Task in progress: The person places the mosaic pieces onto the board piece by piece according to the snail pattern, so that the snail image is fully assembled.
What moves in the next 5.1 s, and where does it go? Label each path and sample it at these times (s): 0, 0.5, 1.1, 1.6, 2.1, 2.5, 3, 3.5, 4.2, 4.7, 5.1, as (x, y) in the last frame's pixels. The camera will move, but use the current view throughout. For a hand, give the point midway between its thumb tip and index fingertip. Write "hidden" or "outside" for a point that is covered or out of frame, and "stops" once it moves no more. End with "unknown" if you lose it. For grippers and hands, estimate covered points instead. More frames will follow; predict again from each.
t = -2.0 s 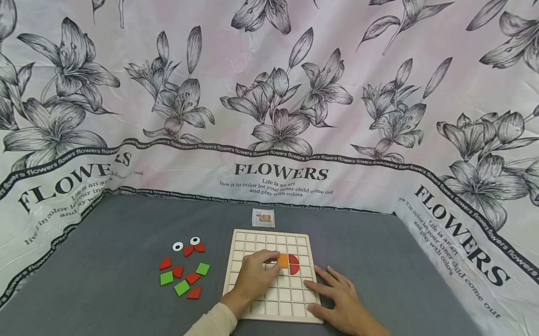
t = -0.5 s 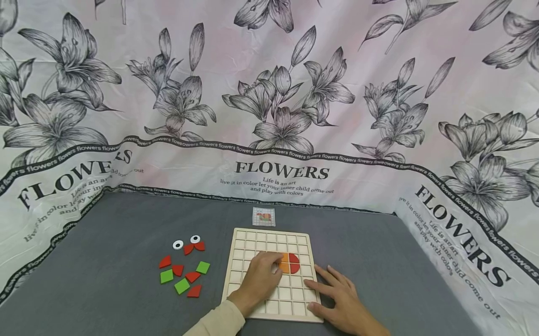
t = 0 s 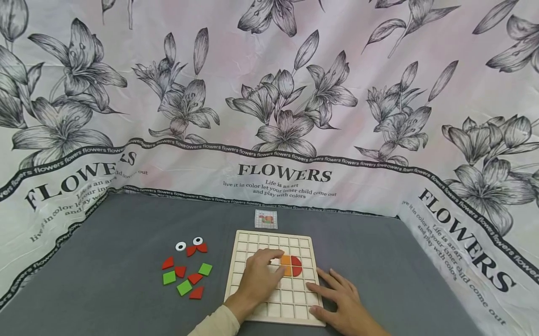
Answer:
red quarter-circle tile: (195, 278) (195, 278) (195, 278) (195, 278) (194, 273) (194, 275) (196, 267) (218, 257) (256, 250) (270, 253) (273, 256)
left hand: (288, 258) (258, 253) (211, 257) (204, 267) (203, 269) (204, 269) (207, 262) (228, 254) (266, 247) (280, 249) (281, 251)

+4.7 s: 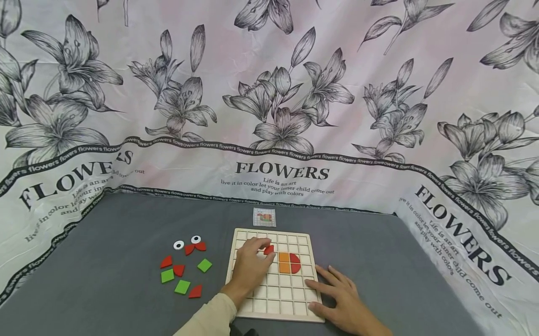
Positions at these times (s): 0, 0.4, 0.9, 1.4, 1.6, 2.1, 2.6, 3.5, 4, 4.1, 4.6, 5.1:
left hand: (278, 246) (279, 249) (275, 251) (274, 251) (273, 248) (254, 247) (225, 253) (204, 283) (208, 285) (209, 286) (212, 287) (214, 294)

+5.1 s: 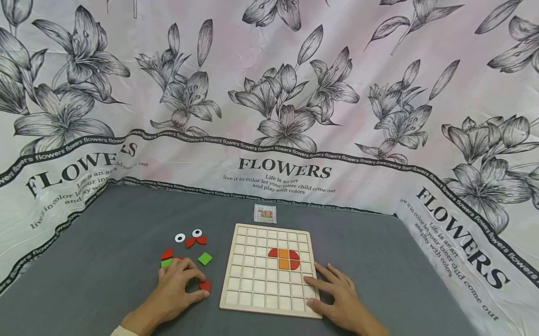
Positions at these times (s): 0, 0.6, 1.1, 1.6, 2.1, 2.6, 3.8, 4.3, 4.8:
red quarter-circle tile: (205, 286) (206, 284) (207, 284) (216, 278) (222, 278) (222, 278) (238, 260) (265, 258) (274, 263)
left hand: (215, 287) (216, 285) (216, 284) (222, 276) (231, 278) (230, 279) (244, 256) (269, 253) (278, 257)

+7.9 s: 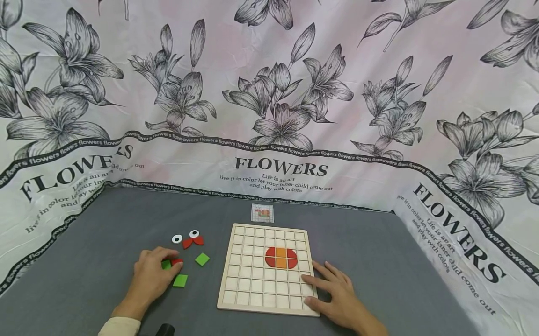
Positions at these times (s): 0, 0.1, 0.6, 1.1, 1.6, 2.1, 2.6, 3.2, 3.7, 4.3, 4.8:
red quarter-circle tile: (177, 262) (177, 262) (185, 263) (190, 265) (193, 265) (196, 260) (220, 263) (257, 262) (284, 269) (293, 272) (296, 277)
left hand: (187, 258) (187, 258) (195, 259) (200, 258) (200, 257) (201, 255) (225, 257) (261, 257) (287, 263) (297, 267) (300, 268)

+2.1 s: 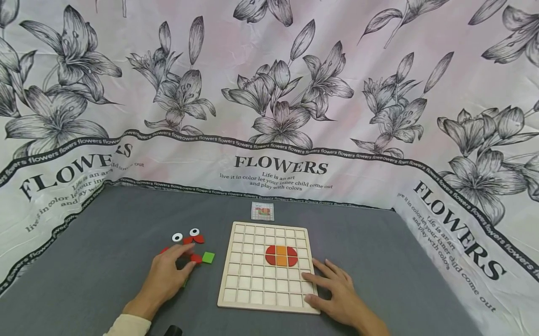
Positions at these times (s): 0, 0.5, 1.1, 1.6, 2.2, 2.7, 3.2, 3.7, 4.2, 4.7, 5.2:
red quarter-circle tile: (196, 259) (220, 261) (257, 261) (284, 268) (294, 270) (296, 275) stops
left hand: (201, 253) (225, 256) (261, 255) (287, 262) (298, 265) (300, 266) (300, 267) (299, 266) (298, 266) (286, 256) (258, 251)

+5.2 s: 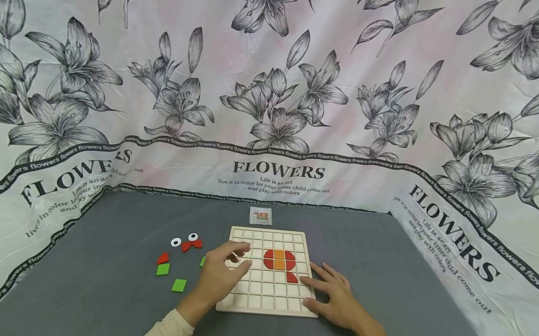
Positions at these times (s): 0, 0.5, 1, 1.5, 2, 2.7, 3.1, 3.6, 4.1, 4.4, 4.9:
green square tile: (179, 286) (179, 286) (179, 286) (180, 284) (189, 274) (226, 266) (252, 264) (275, 268) (281, 272) (281, 273) (281, 276)
left hand: (256, 254) (217, 256) (188, 269) (187, 277) (194, 272) (232, 264) (257, 262) (280, 263) (284, 268) stops

